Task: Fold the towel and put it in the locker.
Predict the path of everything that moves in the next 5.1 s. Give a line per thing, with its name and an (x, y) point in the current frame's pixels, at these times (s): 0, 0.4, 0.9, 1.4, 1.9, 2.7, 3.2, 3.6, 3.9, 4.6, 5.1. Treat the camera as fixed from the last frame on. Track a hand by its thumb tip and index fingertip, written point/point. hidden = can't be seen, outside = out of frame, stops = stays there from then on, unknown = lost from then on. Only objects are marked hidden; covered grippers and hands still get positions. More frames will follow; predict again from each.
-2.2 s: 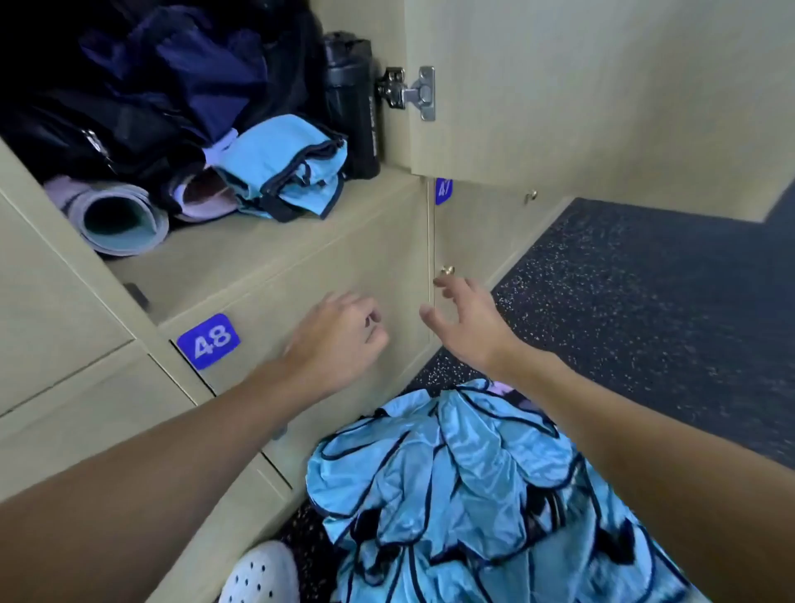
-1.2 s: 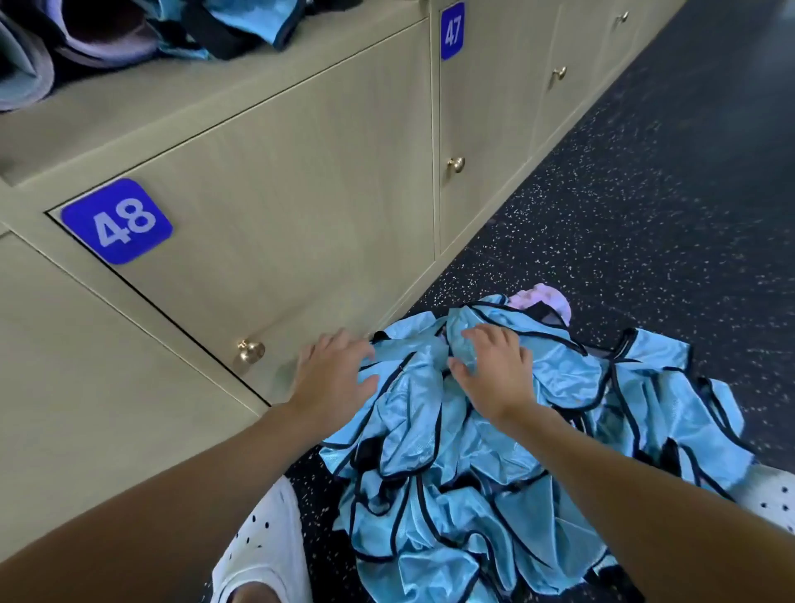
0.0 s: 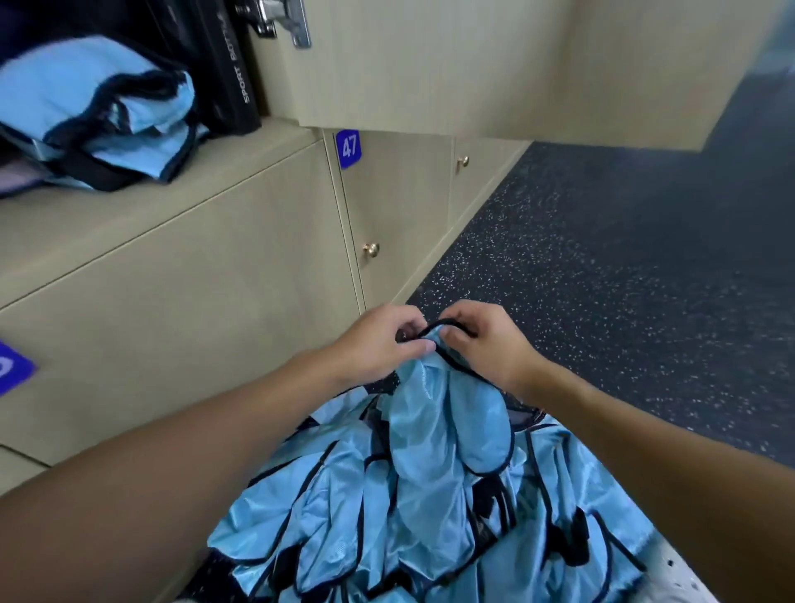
light blue sports bib with black trim: (441, 441) (432, 463) outside outside outside hidden hidden hidden hidden hidden hidden
left hand: (431, 346)/(425, 344) (416, 190)/(387, 198) (239, 227)/(223, 241) (101, 188)/(77, 206) (305, 353)/(302, 397) (182, 108)/(191, 130) unknown
right hand: (442, 332)/(437, 336) (409, 275)/(412, 242) (413, 225)/(426, 252) (424, 356)/(448, 352) (368, 356)/(371, 340) (354, 230)/(216, 110) unknown

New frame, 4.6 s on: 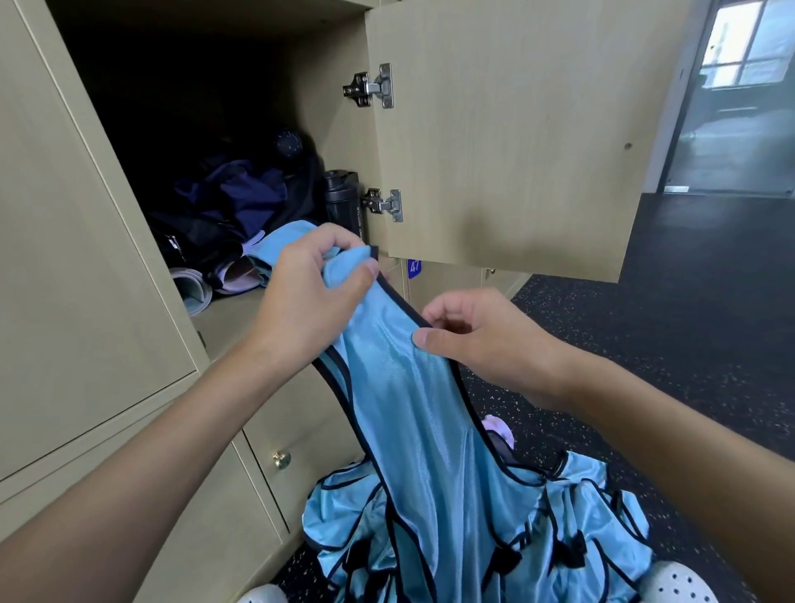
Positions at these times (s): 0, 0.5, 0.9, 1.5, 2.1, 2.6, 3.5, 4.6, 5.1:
light blue sports bib with black trim: (429, 441) (423, 439) (419, 466) (416, 470) (403, 461) (395, 440) (416, 448) (449, 395) (438, 413)
left hand: (386, 260)/(371, 264) (338, 266)/(338, 276) (410, 340)/(386, 350) (433, 373)/(437, 366) (434, 368)/(441, 348) (399, 336)/(399, 328) (413, 295)/(421, 277) (392, 267)/(370, 275) (385, 243)/(366, 219)
right hand: (410, 335)/(419, 345) (417, 341)/(417, 343) (412, 351)/(409, 346) (419, 355)/(410, 358) (424, 340)/(419, 332) (457, 320)/(447, 314) (419, 340)/(428, 340) (437, 252)/(447, 260) (464, 234)/(479, 242)

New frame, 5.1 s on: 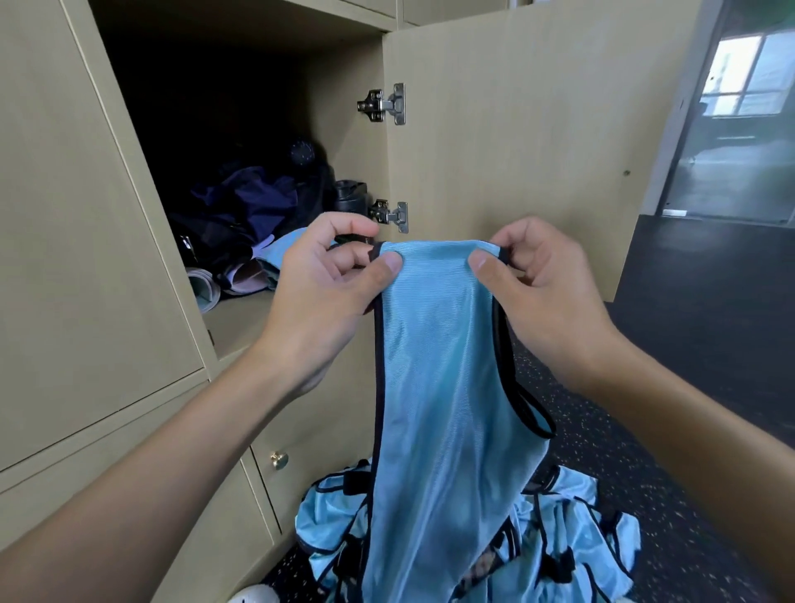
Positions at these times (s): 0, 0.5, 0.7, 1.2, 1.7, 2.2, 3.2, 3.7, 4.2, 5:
light blue sports bib with black trim: (441, 416) (449, 415) (454, 418) (466, 432) (467, 435) (454, 418) (453, 413) (479, 408) (503, 407) (472, 417)
left hand: (399, 255)/(382, 232) (381, 266)/(344, 226) (410, 314)/(356, 254) (423, 330)/(391, 254) (427, 338)/(408, 270) (453, 304)/(437, 280) (417, 306)/(358, 256) (463, 318)/(401, 268) (450, 295)/(420, 248) (435, 307)/(399, 255)
right hand: (472, 250)/(485, 258) (449, 334)/(461, 249) (463, 297)/(485, 221) (471, 294)/(493, 223) (479, 303)/(501, 227) (454, 321)/(494, 233) (448, 333)/(495, 239) (494, 302)/(548, 224) (543, 287)/(608, 223) (484, 321)/(539, 235)

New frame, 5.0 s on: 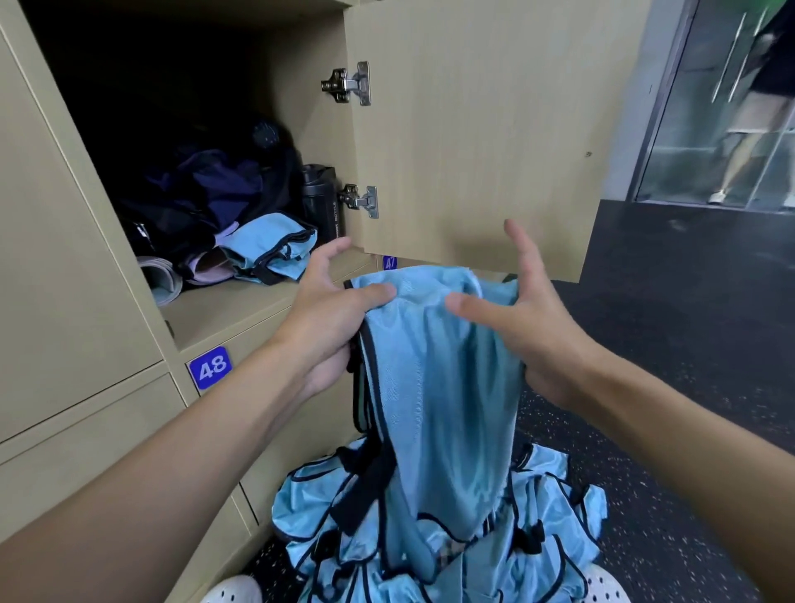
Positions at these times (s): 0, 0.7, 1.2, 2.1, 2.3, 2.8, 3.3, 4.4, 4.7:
light blue sports bib with black trim: (435, 398) (425, 390) (421, 378) (428, 383) (432, 403) (430, 389) (412, 377) (432, 370) (427, 351)
left hand: (397, 290)/(361, 238) (379, 287)/(335, 241) (389, 313)/(382, 276) (386, 283)/(349, 315) (393, 296)/(350, 325) (426, 329)/(404, 282) (375, 270)/(377, 270) (429, 354)/(412, 256) (409, 304)/(385, 234)
right hand: (445, 302)/(499, 215) (473, 290)/(522, 217) (484, 284)/(489, 264) (493, 290)/(525, 312) (470, 313)/(491, 331) (440, 291)/(415, 307) (418, 326)/(437, 258) (432, 317)/(450, 238) (425, 330)/(456, 225)

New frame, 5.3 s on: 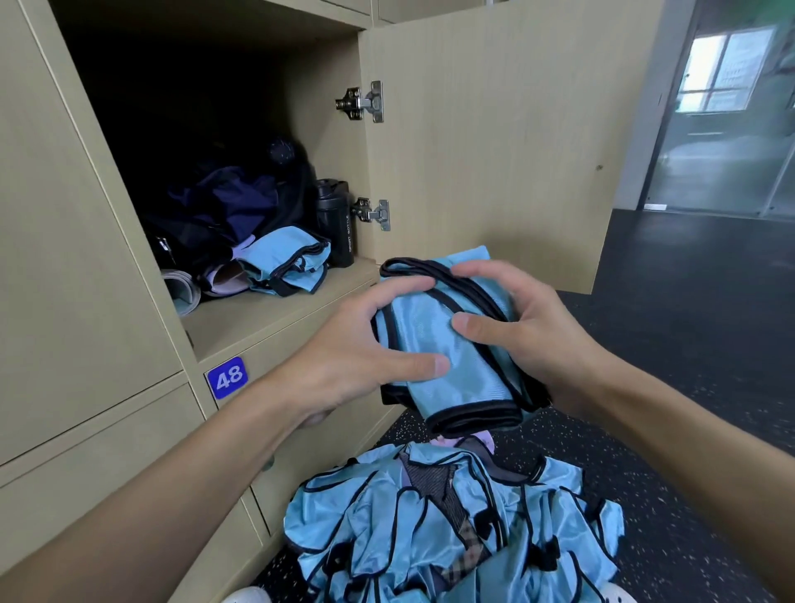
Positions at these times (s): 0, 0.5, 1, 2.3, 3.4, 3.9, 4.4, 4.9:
light blue sports bib with black trim: (450, 348) (434, 351) (409, 329) (276, 235) (284, 233) stops
light blue sports bib with black trim: hidden hidden hidden hidden hidden hidden (473, 569) (482, 528)
left hand: (450, 364)/(441, 280) (416, 349)/(413, 285) (401, 338)/(386, 297) (274, 236)/(257, 222) (272, 234)/(264, 216) (284, 244)/(275, 242) (363, 428)/(361, 424) (415, 460)/(414, 448)
right hand: (451, 322)/(449, 271) (439, 376)/(430, 317) (411, 336)/(417, 292) (279, 230)/(283, 222) (292, 237)/(301, 212) (320, 254)/(327, 232) (402, 415)/(399, 408) (456, 466)/(458, 448)

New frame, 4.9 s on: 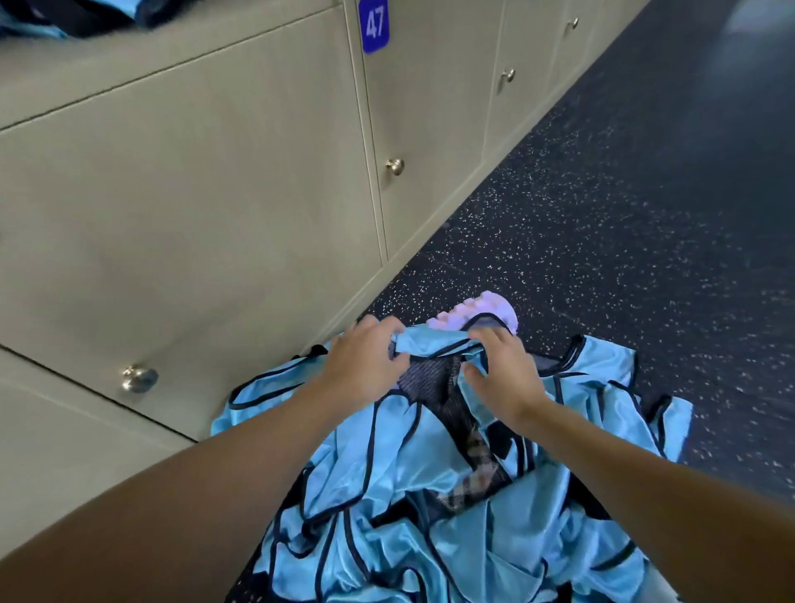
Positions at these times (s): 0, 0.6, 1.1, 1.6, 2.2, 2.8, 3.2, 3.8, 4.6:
light blue sports bib with black trim: (503, 460) (524, 415) (782, 392) hidden hidden hidden hidden hidden hidden
left hand: (403, 355)/(403, 336) (439, 326)/(444, 317) (517, 98)/(561, 59) unknown
right hand: (464, 362)/(469, 334) (494, 296)/(496, 313) (578, 25)/(578, 78) unknown

